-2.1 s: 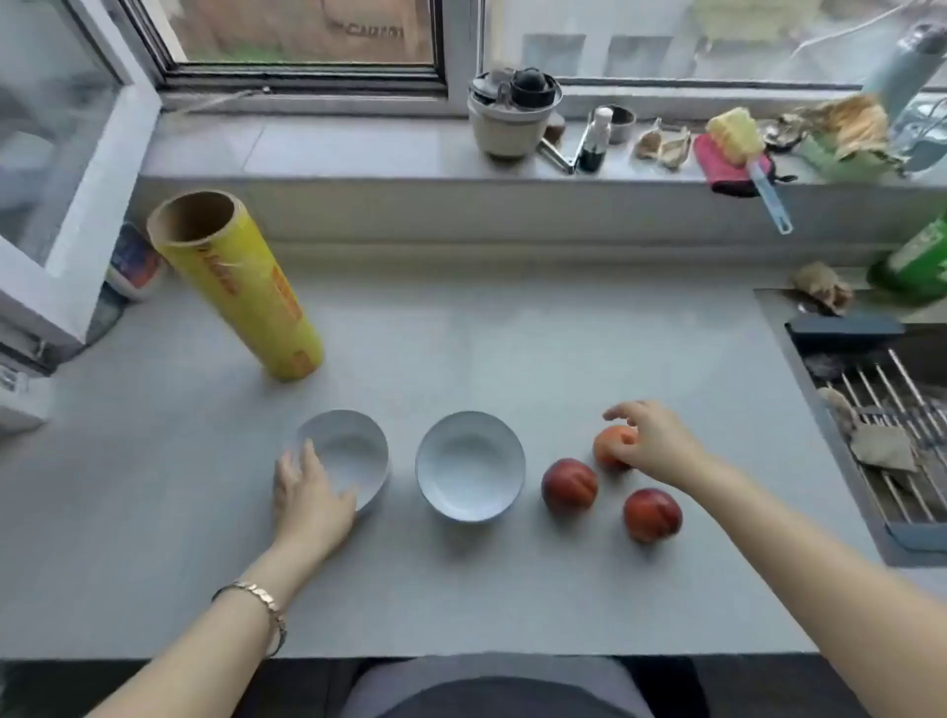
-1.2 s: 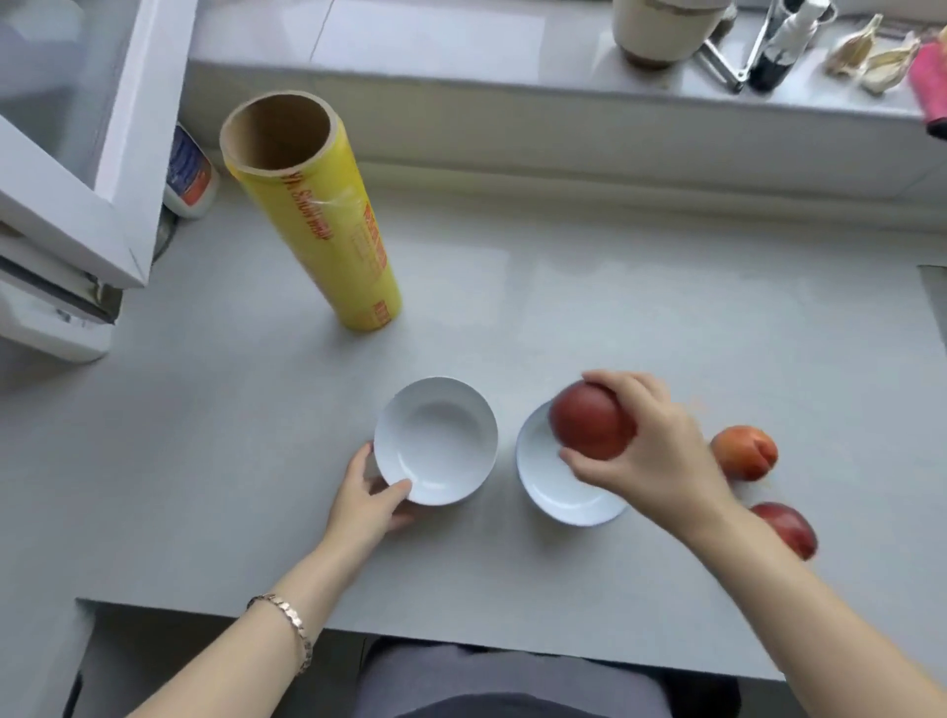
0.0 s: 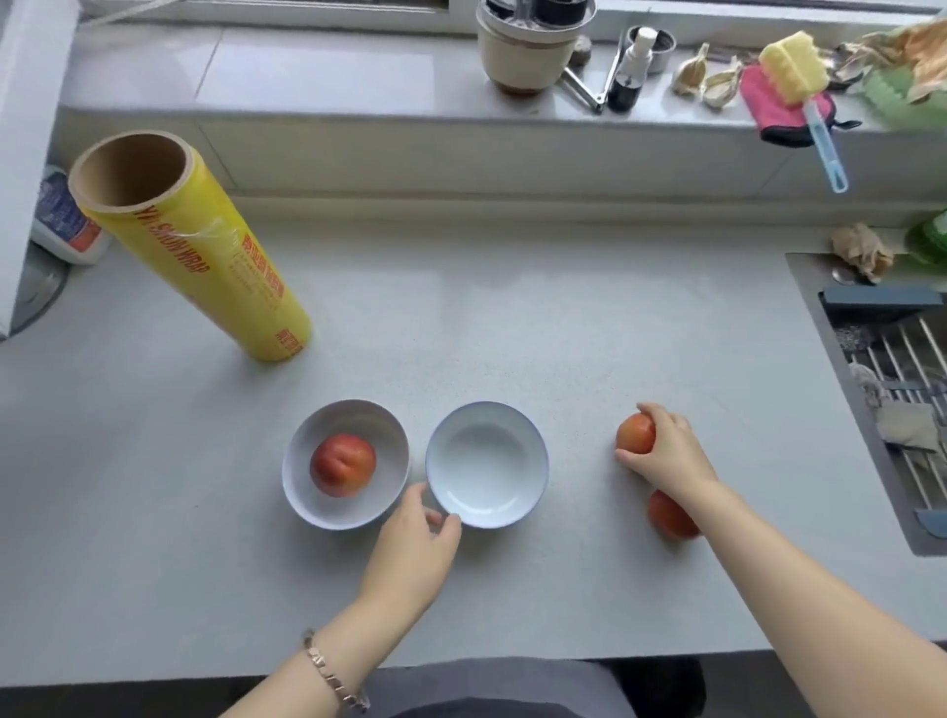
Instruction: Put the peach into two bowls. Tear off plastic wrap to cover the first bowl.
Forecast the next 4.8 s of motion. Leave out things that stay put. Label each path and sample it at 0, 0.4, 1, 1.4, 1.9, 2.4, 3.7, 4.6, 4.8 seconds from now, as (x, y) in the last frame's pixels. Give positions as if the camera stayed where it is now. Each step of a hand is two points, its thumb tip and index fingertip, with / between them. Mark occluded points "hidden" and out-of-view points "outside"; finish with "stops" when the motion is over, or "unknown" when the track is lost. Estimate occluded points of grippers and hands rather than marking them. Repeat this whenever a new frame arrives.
small orange peach: (638, 435) (492, 457) (467, 467) (473, 469) (471, 471) (468, 471) hidden (537, 427) (537, 427)
dark red peach: (673, 514) (673, 514) (671, 502) (641, 473) (507, 473) (508, 468) hidden hidden (589, 431)
white bowl: (487, 465) (479, 464) (496, 467) (563, 425) stops
yellow plastic wrap roll: (203, 249) (203, 249) (203, 249) (203, 249) (203, 249) (203, 249) (203, 249) (253, 288) (324, 417)
left hand: (454, 509)/(433, 479) (450, 501)/(444, 481) (455, 502)/(453, 450) (466, 498)/(460, 431) (460, 519)/(475, 465) (466, 484)/(475, 431) (177, 321)/(100, 273) (220, 363)/(189, 162) (313, 451)/(313, 307)
right hand: (616, 452)/(636, 407) (484, 484)/(478, 419) (639, 499)/(659, 452) (613, 491)/(637, 437) (509, 482)/(493, 442) (504, 491)/(489, 413) (139, 269)/(231, 158) (255, 214)/(291, 168) (330, 299)/(360, 286)

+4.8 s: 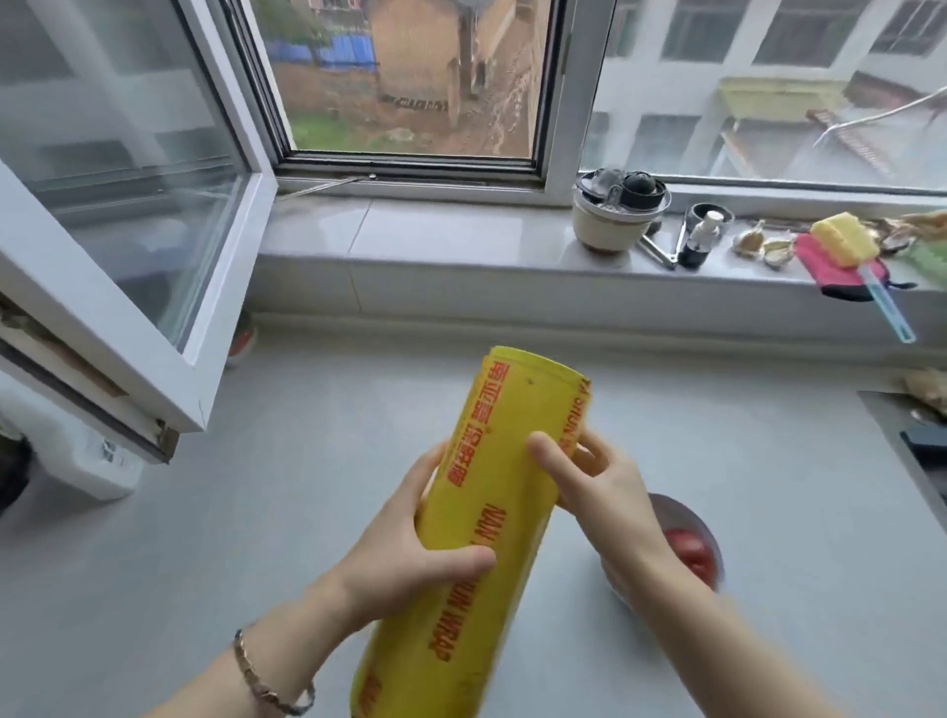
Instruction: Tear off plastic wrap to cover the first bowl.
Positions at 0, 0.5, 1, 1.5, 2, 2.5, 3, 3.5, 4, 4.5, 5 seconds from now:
yellow plastic wrap roll: (476, 533) (503, 640) (487, 667) (480, 660) (480, 654) (490, 644) (500, 602) (468, 558) (449, 560) (450, 563) (453, 581)
left hand: (497, 567)/(476, 436) (539, 674)/(498, 541) (536, 704)/(491, 553) (529, 698)/(481, 551) (527, 671)/(479, 542) (545, 641)/(487, 521) (541, 575)/(482, 493) (496, 524)/(447, 492) (462, 529)/(422, 484) (464, 533)/(423, 484) (476, 554)/(425, 495)
right hand: (521, 440)/(521, 424) (590, 542)/(594, 532) (586, 556)/(575, 552) (581, 536)/(577, 555) (562, 546)/(557, 558) (558, 562)/(578, 581) (537, 569)/(572, 590) (545, 613)/(557, 636) (487, 602)/(503, 617) (512, 593)/(504, 589) (531, 574)/(523, 595)

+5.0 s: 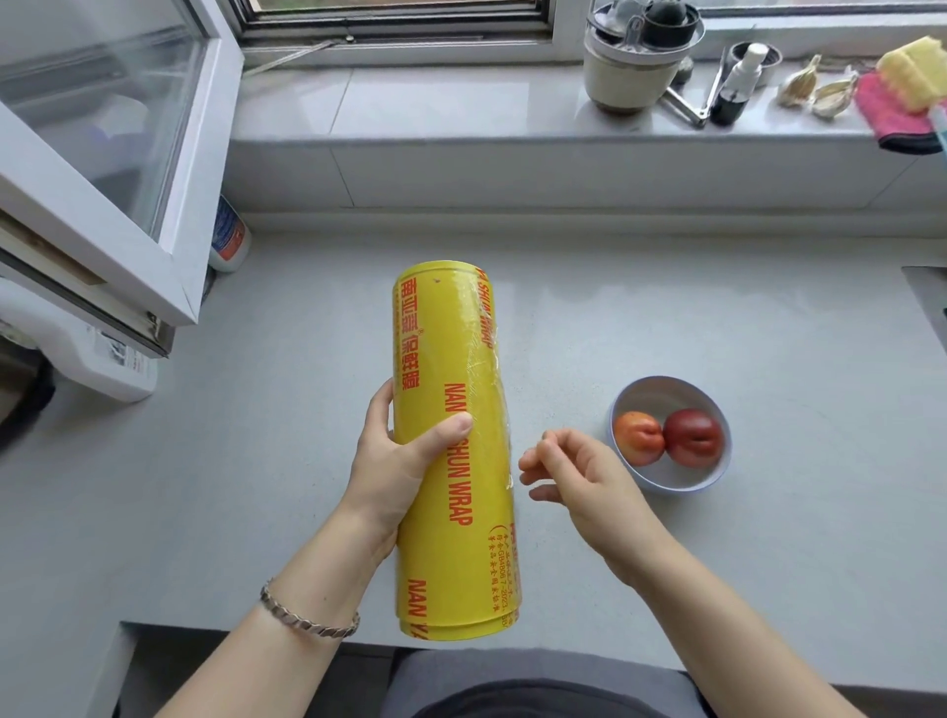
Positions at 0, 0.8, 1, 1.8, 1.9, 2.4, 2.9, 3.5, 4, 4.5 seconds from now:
yellow plastic wrap roll: (453, 450) (456, 459) (462, 469) (490, 413) (502, 402) (508, 410) (501, 406) (470, 393) (463, 392) (447, 400)
clear plastic wrap sheet: hidden (512, 429) (516, 443) (545, 370) (559, 362) (565, 383) (565, 426) (558, 444) (516, 466) (467, 476)
left hand: (469, 418)/(421, 372) (481, 436)/(420, 378) (490, 441)/(420, 380) (507, 396)/(486, 380) (504, 398)/(494, 374) (528, 426)/(516, 391) (515, 417)/(506, 389) (495, 405)/(472, 371) (500, 422)/(424, 336) (480, 423)/(417, 351)
right hand: (529, 440)/(520, 458) (523, 440)/(518, 458) (522, 433)/(524, 455) (538, 424)/(579, 471) (550, 404)/(591, 452) (574, 413)/(583, 452) (561, 462)/(574, 513) (588, 436)/(604, 474) (566, 457)/(579, 495) (491, 472)/(487, 495)

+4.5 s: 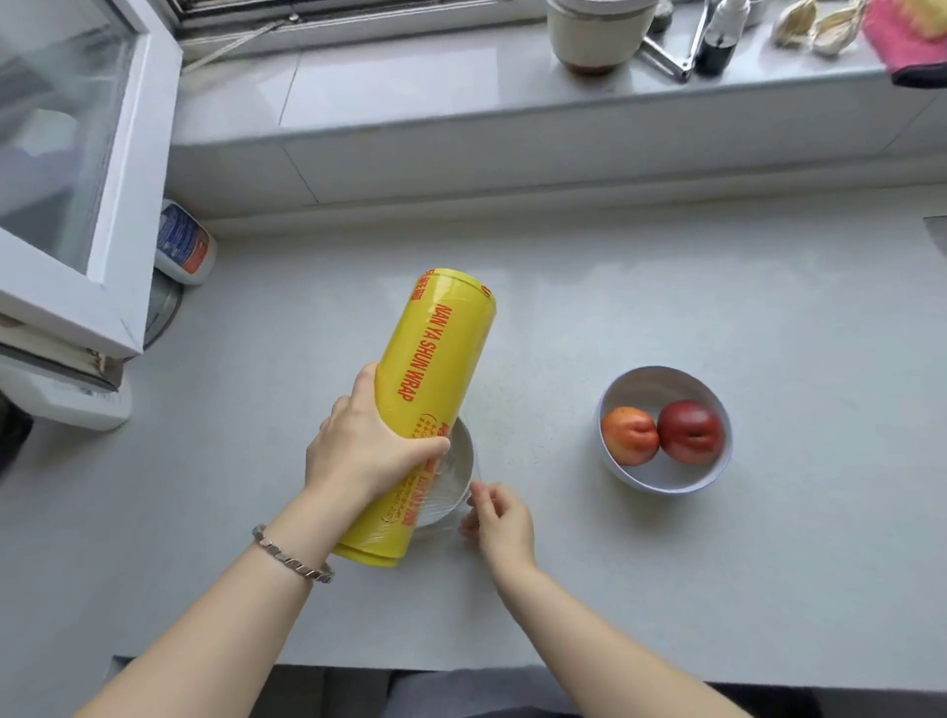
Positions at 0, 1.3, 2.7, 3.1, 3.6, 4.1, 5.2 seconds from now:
white bowl: (426, 471) (426, 471) (391, 468) (460, 494) (528, 505) (528, 502) (504, 504)
yellow plastic wrap roll: (414, 415) (356, 437) (340, 460) (374, 485) (431, 524) (423, 512) (377, 512)
clear plastic wrap sheet: (448, 489) (442, 433) (419, 475) (473, 486) (532, 501) (531, 500) (497, 488)
left hand: (450, 437)/(380, 363) (401, 451)/(313, 377) (381, 443)/(320, 424) (425, 474)/(315, 430) (447, 523)/(403, 479) (454, 499)/(383, 450) (423, 386)/(436, 374)
right hand: (474, 481)/(469, 508) (501, 407)/(482, 418) (457, 465)/(453, 484) (535, 488)/(543, 503) (595, 477)/(605, 498) (596, 475)/(599, 497) (429, 392)/(433, 413)

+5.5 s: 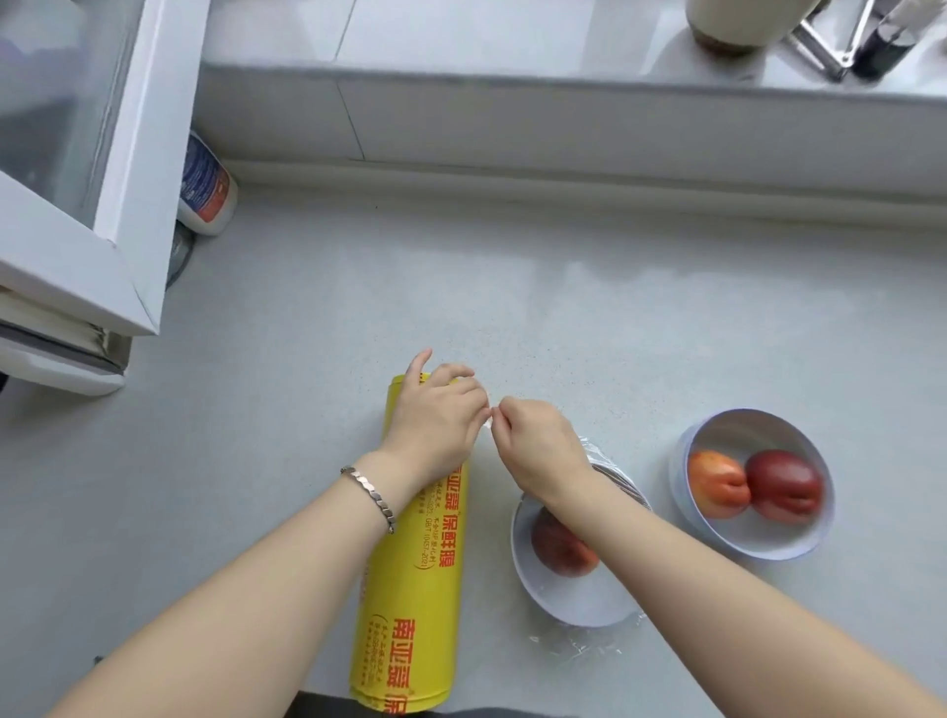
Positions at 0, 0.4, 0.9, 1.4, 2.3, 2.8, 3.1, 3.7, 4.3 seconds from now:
yellow plastic wrap roll: (414, 542) (412, 540) (406, 544) (403, 546) (412, 534) (395, 531) stops
clear plastic wrap sheet: (562, 536) (560, 534) (547, 537) (553, 548) (546, 555) stops
left hand: (484, 407)/(471, 423) (474, 404)/(473, 423) (470, 404)/(450, 430) (479, 394)/(458, 398) (475, 442)/(391, 369) (446, 437)/(371, 370) (444, 439)/(372, 370) (442, 437)/(370, 370) (437, 435)/(366, 369)
right hand: (500, 405)/(518, 433) (491, 402)/(487, 431) (503, 396)/(502, 434) (523, 372)/(511, 402) (483, 510)/(505, 545) (414, 503)/(442, 475) (424, 496)/(446, 524) (463, 508)/(443, 526) (486, 539)/(440, 555)

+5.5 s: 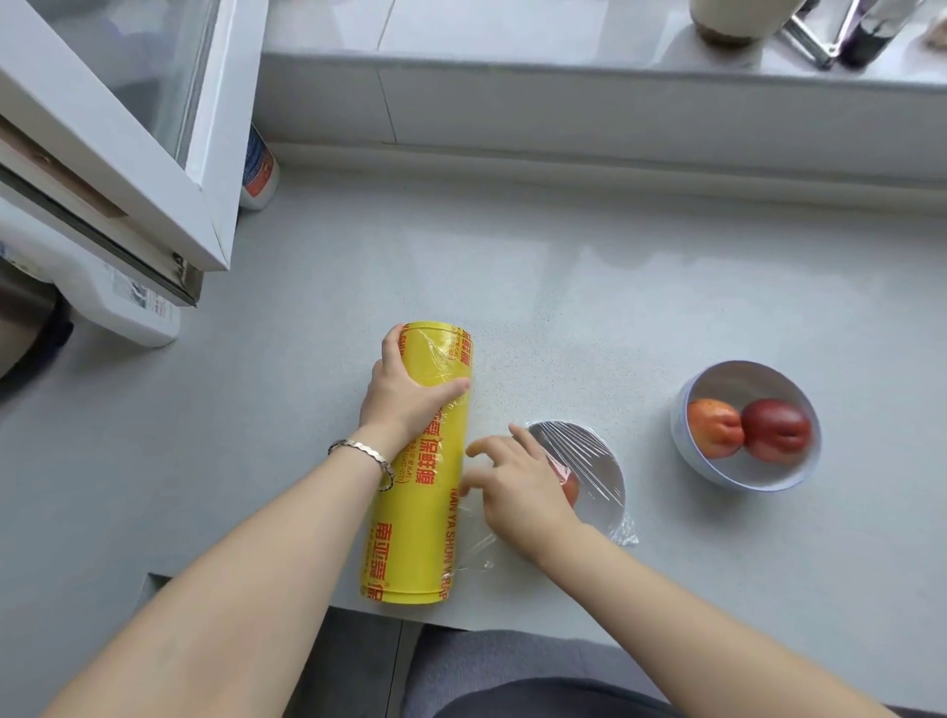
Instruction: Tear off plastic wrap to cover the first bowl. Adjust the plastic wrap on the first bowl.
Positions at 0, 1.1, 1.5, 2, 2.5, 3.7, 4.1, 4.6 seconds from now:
white bowl: (561, 490) (561, 490) (561, 490) (561, 490) (561, 490) (574, 444) (577, 447) (590, 474)
yellow plastic wrap roll: (420, 462) (422, 461) (425, 461) (411, 461) (361, 343) (436, 202) (438, 210) (438, 210)
clear plastic wrap sheet: (562, 486) (567, 497) (566, 500) (566, 499) (564, 494) (573, 443) (575, 450) (586, 468)
left hand: (467, 378)/(399, 322) (456, 435)/(390, 408) (463, 437)/(393, 412) (438, 435)/(390, 415) (394, 343)/(311, 299) (484, 253)/(407, 219) (479, 293)/(404, 268) (568, 406)/(573, 410)
right hand: (489, 489)/(468, 512) (488, 544)/(475, 569) (456, 565)/(465, 577) (490, 565)/(495, 558) (505, 497)/(499, 507) (627, 396)/(616, 387) (648, 425)/(634, 421) (621, 448)/(609, 425)

